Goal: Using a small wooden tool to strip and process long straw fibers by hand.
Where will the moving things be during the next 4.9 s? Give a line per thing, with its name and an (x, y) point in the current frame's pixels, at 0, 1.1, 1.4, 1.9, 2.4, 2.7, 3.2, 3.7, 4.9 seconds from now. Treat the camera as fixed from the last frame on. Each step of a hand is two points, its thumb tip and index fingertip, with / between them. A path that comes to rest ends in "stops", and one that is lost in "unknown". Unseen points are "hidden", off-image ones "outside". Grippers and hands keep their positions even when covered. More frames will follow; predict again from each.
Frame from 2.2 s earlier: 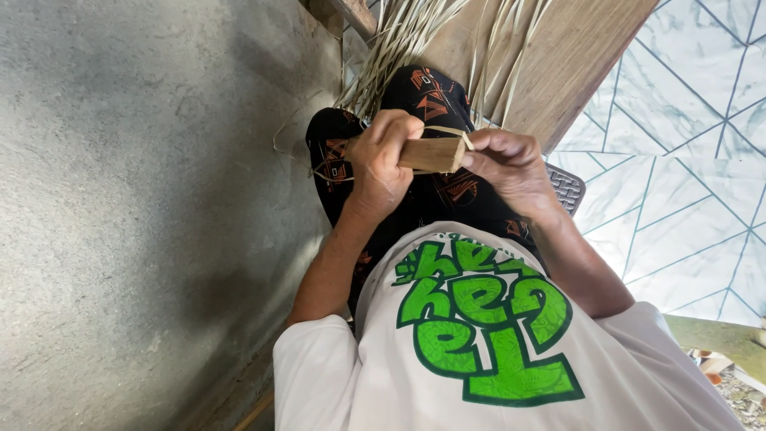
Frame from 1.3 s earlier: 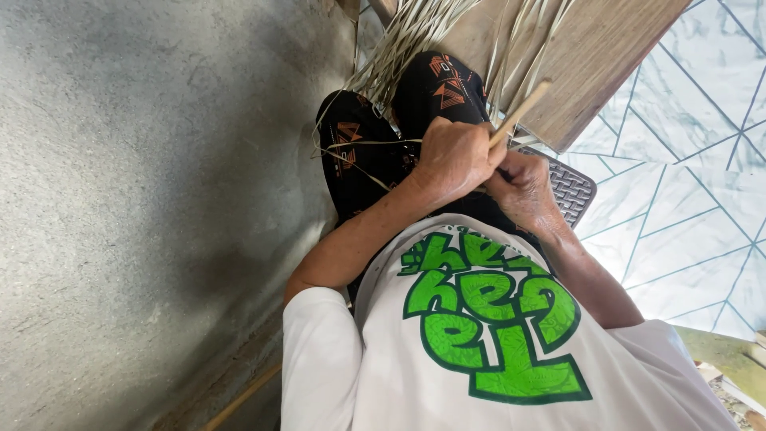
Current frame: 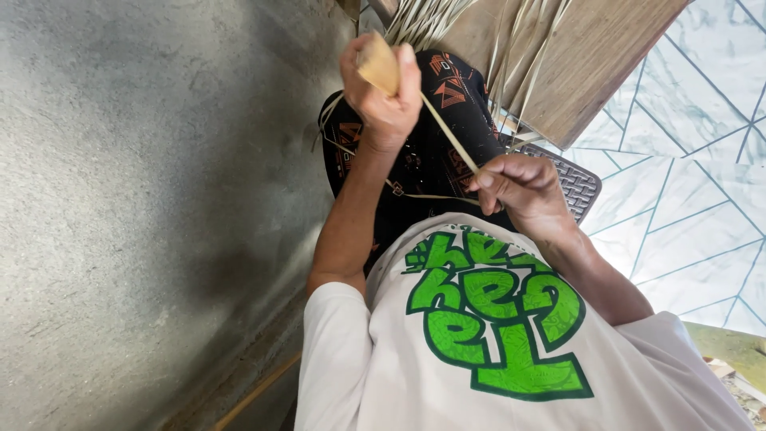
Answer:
flat wooden stripping tool: (383, 79) (395, 132) (423, 138) (470, 162) (429, 152) (537, 156) (548, 152) (527, 125) (491, 120)
long pale straw strip: (448, 132) (442, 137) (450, 126) (427, 123) (469, 140) (417, 127) (403, 133) (400, 125) (384, 144)
left hand: (407, 50)/(383, 57) (445, 131)/(439, 142) (475, 137)/(468, 137) (512, 175)/(505, 168) (468, 166)/(465, 151) (564, 170)/(560, 161) (570, 154)/(537, 163) (550, 124)/(520, 145) (510, 116)/(489, 137)
right hand: (480, 179)/(473, 186) (465, 158)/(461, 146) (478, 156)/(476, 154) (518, 174)/(516, 165) (511, 173)/(509, 151) (545, 179)/(557, 139) (543, 174)/(548, 188) (542, 182)/(542, 195) (488, 154)/(487, 159)

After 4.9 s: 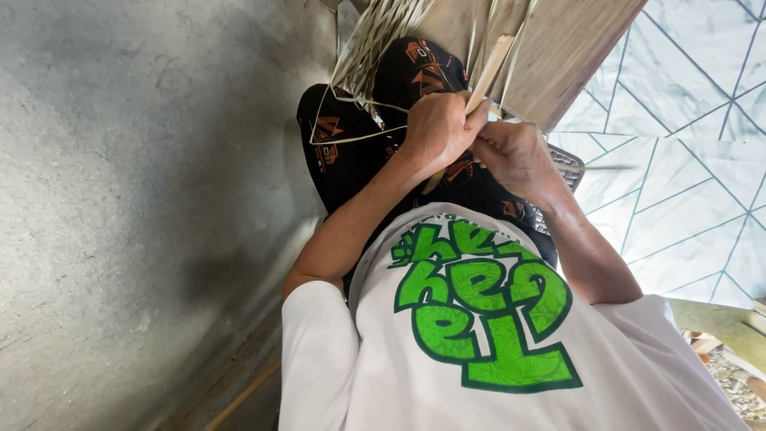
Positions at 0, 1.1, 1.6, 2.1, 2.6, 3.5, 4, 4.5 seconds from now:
flat wooden stripping tool: (472, 108) (367, 78) (468, 195) (342, 80) (485, 148) (428, 85) (503, 133) (506, 132)
long pale straw strip: (365, 136) (429, 144) (371, 136) (432, 145) (368, 146) (500, 145) (422, 95) (418, 94)
left hand: (491, 103)/(471, 125) (388, 72)/(380, 91) (495, 162)/(490, 158) (360, 66)/(368, 80) (504, 152)/(469, 167) (446, 85)/(428, 102) (521, 131)/(498, 146) (515, 137)/(495, 147)
right hand: (470, 142)/(469, 147) (498, 167)/(497, 178) (489, 163)/(488, 176) (502, 197)/(497, 205) (478, 184)/(472, 186) (615, 190)/(627, 181) (497, 162)/(497, 180) (490, 167)/(495, 190)

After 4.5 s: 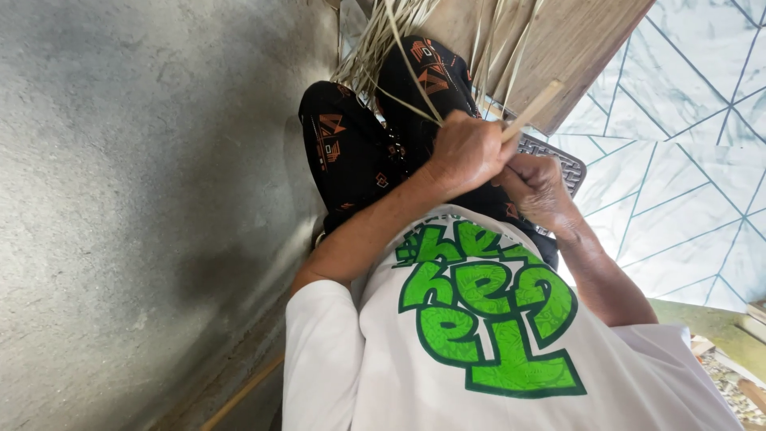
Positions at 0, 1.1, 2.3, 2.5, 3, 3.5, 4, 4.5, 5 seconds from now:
flat wooden stripping tool: (509, 132) (477, 171) (479, 117) (511, 145) (389, 49) (494, 157) (317, 41) (492, 148) (366, 57)
long pale straw strip: (421, 91) (392, 105) (406, 81) (413, 107) (443, 140) (383, 114) (418, 126) (396, 111) (446, 136)
left hand: (518, 136)/(498, 146) (495, 153)/(493, 144) (495, 126)/(472, 141) (524, 154)/(500, 154) (398, 54)/(388, 70) (512, 156)/(504, 144) (332, 24)/(340, 54) (504, 150)/(479, 163) (380, 53)/(373, 79)
right hand: (492, 167)/(497, 189) (493, 155)/(502, 170) (493, 163)/(498, 182) (491, 171)/(504, 190) (486, 192)/(487, 213) (498, 151)/(496, 170) (488, 192)/(488, 214) (484, 172)/(493, 188) (532, 190)/(529, 201)

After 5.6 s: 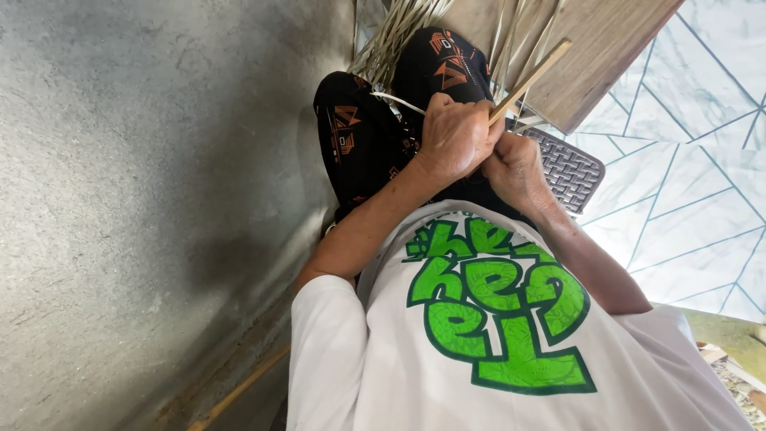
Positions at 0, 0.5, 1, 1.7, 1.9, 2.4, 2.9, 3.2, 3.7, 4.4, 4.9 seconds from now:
flat wooden stripping tool: (497, 115) (437, 58) (357, 31) (434, 116) (406, 95) (398, 101) (294, 72) (458, 157) (373, 70) (494, 121) (350, 23)
long pale straw strip: (407, 104) (465, 132) (476, 130) (456, 110) (461, 118) (450, 121) (448, 117) (482, 132) (448, 128) (412, 104) (453, 140)
left hand: (505, 119)/(489, 118) (450, 51)/(436, 75) (381, 16)/(386, 38) (472, 119)/(467, 112) (453, 99)/(448, 97) (446, 96)/(442, 101) (327, 45)/(337, 51) (476, 140)/(479, 117) (392, 48)/(380, 45) (505, 123)/(489, 119) (372, 13)/(364, 8)
right hand: (476, 148)/(483, 168) (489, 163)/(486, 184) (519, 170)/(514, 190) (469, 137)/(471, 161) (473, 136)/(469, 160) (456, 139)/(459, 168) (480, 152)/(472, 167) (494, 140)/(492, 152) (473, 159)/(470, 182) (475, 150)/(478, 169) (496, 172)/(492, 193)

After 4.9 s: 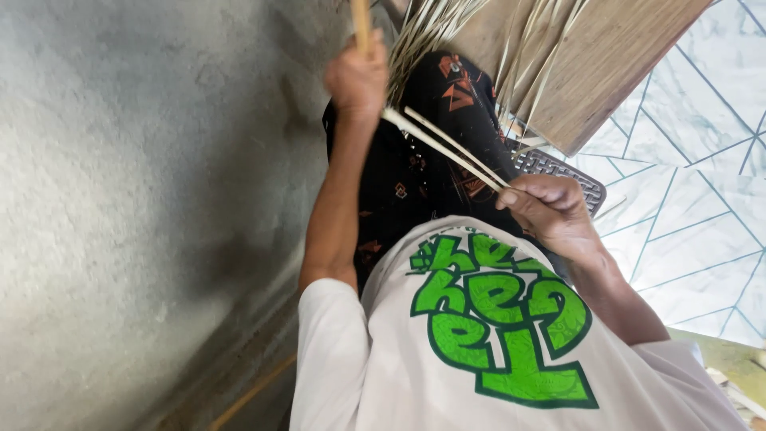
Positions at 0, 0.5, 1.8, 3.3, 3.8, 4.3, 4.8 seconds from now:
flat wooden stripping tool: (363, 41) (371, 97) (449, 154) (458, 153) (462, 150) (464, 155) (473, 165)
long pale straw strip: (461, 156) (468, 141) (495, 181) (485, 186) (484, 181) stops
left hand: (384, 32)/(377, 27) (415, 95)/(416, 95) (489, 186)/(490, 178) (484, 193)/(485, 182) (484, 188)/(488, 180) (475, 185)/(482, 181) (469, 181)/(474, 183)
right hand: (502, 188)/(498, 209) (499, 174)/(494, 185) (493, 175)/(495, 187) (481, 185)/(485, 185) (485, 179)/(487, 180) (481, 181)/(482, 180) (470, 183)/(472, 175)

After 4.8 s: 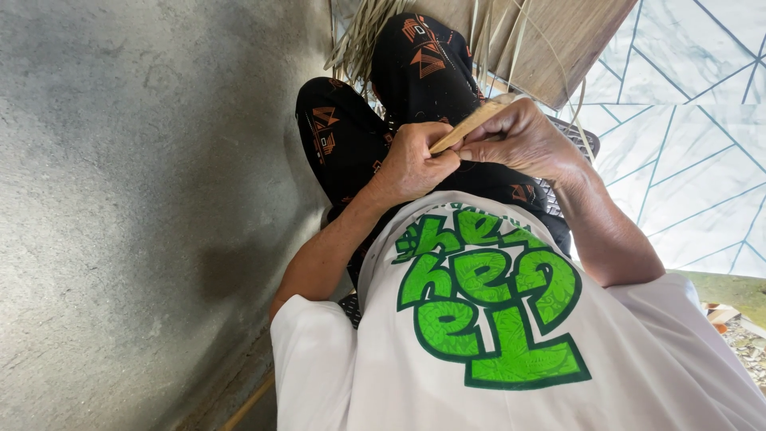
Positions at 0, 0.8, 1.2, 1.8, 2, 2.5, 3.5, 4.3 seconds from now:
flat wooden stripping tool: (452, 136) (439, 132) (435, 129) (438, 133) (437, 138) (416, 124) (443, 137) (449, 139)
left hand: (450, 153)/(455, 155) (462, 160)/(467, 154) (464, 157)/(468, 148) (464, 157)/(468, 151) (465, 158)/(470, 154) (461, 148)/(461, 143) stops
right hand: (450, 156)/(451, 148) (458, 157)/(461, 152) (461, 154)/(464, 147) (459, 155)/(462, 152) (462, 157)/(465, 154) (465, 147)/(471, 139) (470, 153)/(469, 152) (468, 158)/(465, 154)

